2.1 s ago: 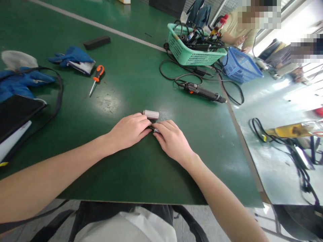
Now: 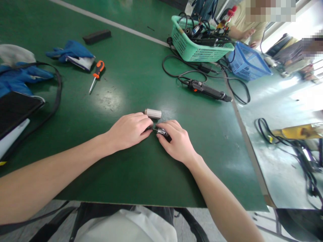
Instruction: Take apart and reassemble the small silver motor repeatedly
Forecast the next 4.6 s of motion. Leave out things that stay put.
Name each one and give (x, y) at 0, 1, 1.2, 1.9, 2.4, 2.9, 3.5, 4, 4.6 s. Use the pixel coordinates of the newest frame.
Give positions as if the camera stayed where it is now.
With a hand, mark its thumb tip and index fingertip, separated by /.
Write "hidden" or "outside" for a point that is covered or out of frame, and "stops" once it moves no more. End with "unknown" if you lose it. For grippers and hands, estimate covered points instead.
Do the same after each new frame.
short silver motor: (161, 131) (162, 131) (162, 131) (161, 131) (161, 132) (161, 132) (173, 131) (166, 133) (165, 132)
left hand: (151, 129)/(148, 129) (152, 130)/(149, 129) (151, 129)/(149, 129) (151, 130)/(149, 129) (151, 130)/(148, 130) (152, 131)/(147, 131) (152, 133)/(149, 132) (152, 132)/(150, 130) (152, 132)/(156, 127)
right hand: (160, 134)/(155, 129) (160, 134)/(155, 128) (160, 133)/(155, 128) (160, 134)/(154, 129) (159, 134)/(154, 129) (158, 135)/(155, 130) (169, 129)/(165, 130) (163, 132)/(158, 130) (163, 136)/(158, 128)

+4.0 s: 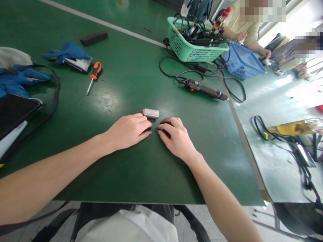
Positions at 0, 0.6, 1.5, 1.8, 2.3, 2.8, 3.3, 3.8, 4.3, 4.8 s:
short silver motor: (164, 132) (163, 131) (164, 129) (162, 130) (163, 130) (162, 130) (160, 133) (159, 133) (183, 122) (227, 125)
left hand: (150, 132)/(149, 130) (150, 131)/(154, 127) (152, 127)/(156, 125) (152, 127)/(156, 126) (151, 128)/(152, 129) (151, 128)/(151, 128) (149, 132)/(147, 132) (150, 133)/(148, 133) (150, 134)/(145, 130) (149, 131)/(145, 131)
right hand: (161, 131)/(156, 130) (161, 135)/(155, 128) (161, 134)/(159, 127) (159, 135)/(157, 128) (160, 133)/(158, 126) (159, 134)/(157, 128) (158, 136)/(153, 129) (157, 136)/(154, 129) (185, 125)/(179, 119) (220, 123)/(220, 124)

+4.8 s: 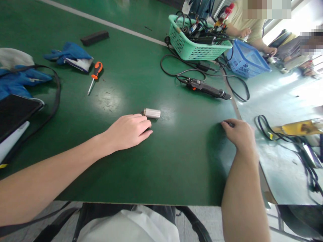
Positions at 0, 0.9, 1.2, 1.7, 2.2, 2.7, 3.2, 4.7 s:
long silver cylindrical motor: (152, 114) (155, 125) (156, 129) (158, 131) (161, 132) stops
left hand: (150, 131)/(146, 131) (150, 129)/(154, 123) (146, 130)/(155, 126) (149, 130)/(149, 128) (151, 131)/(149, 132) stops
right hand: (223, 123)/(222, 124) (162, 130)/(162, 117) (157, 135)/(154, 128) (155, 137)/(154, 128) (156, 136)/(155, 129) (155, 137)/(153, 129) (156, 137)/(154, 130) (158, 135)/(156, 128)

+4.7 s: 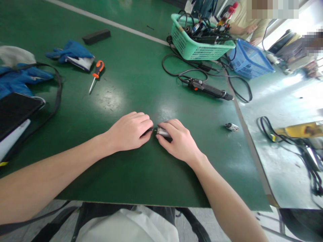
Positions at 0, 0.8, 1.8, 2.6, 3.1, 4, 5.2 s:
short silver motor: (232, 127) (232, 127) (232, 127) hidden hidden hidden (161, 129)
long silver cylindrical motor: (164, 132) (164, 132) (164, 132) (204, 105) (225, 116) hidden (161, 122)
left hand: (150, 130)/(148, 131) (152, 131)/(149, 131) (153, 131)/(150, 131) (153, 133)/(147, 130) (152, 133)/(147, 131) (143, 123)/(144, 124) (150, 131)/(147, 132)
right hand: (159, 135)/(157, 128) (159, 135)/(157, 128) (159, 136)/(156, 128) (202, 106)/(197, 102) (227, 118)/(222, 115) (154, 119)/(149, 110) (163, 134)/(160, 130)

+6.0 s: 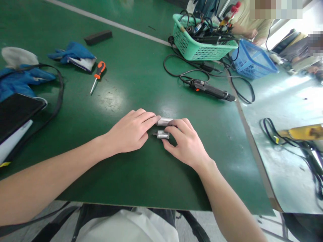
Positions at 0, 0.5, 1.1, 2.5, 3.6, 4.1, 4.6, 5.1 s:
left hand: (145, 130)/(159, 120) (145, 128)/(160, 117) (152, 137)/(149, 138) (153, 136)/(148, 137) (152, 136)/(148, 136) (152, 136)/(148, 136) (151, 135)/(148, 136) (149, 133)/(145, 135)
right hand: (166, 138)/(164, 135) (162, 142)/(160, 135) (160, 141)/(158, 136) stops

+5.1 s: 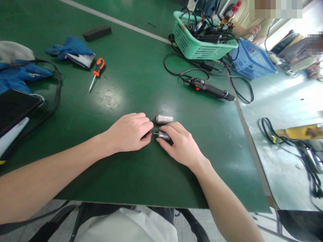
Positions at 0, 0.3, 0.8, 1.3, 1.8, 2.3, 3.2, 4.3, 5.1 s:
short silver motor: (163, 135) (163, 135) (163, 135) (163, 135) (161, 136) (203, 128) (225, 124) stops
long silver cylindrical motor: (165, 119) (165, 119) (165, 119) (165, 119) (165, 119) (165, 119) (165, 119) (162, 129) (162, 131)
left hand: (149, 132)/(145, 134) (149, 133)/(145, 134) (151, 133)/(147, 134) (152, 134)/(147, 135) (154, 134)/(148, 134) (155, 139)/(148, 135) (153, 134)/(147, 134) (152, 130)/(150, 130) (153, 130)/(149, 130)
right hand: (160, 139)/(158, 133) (159, 139)/(158, 133) (159, 139)/(158, 133) (159, 139)/(158, 133) (160, 139)/(155, 133) (203, 129)/(197, 124) (214, 116)/(217, 105) (160, 135)/(157, 126) (157, 135)/(155, 128)

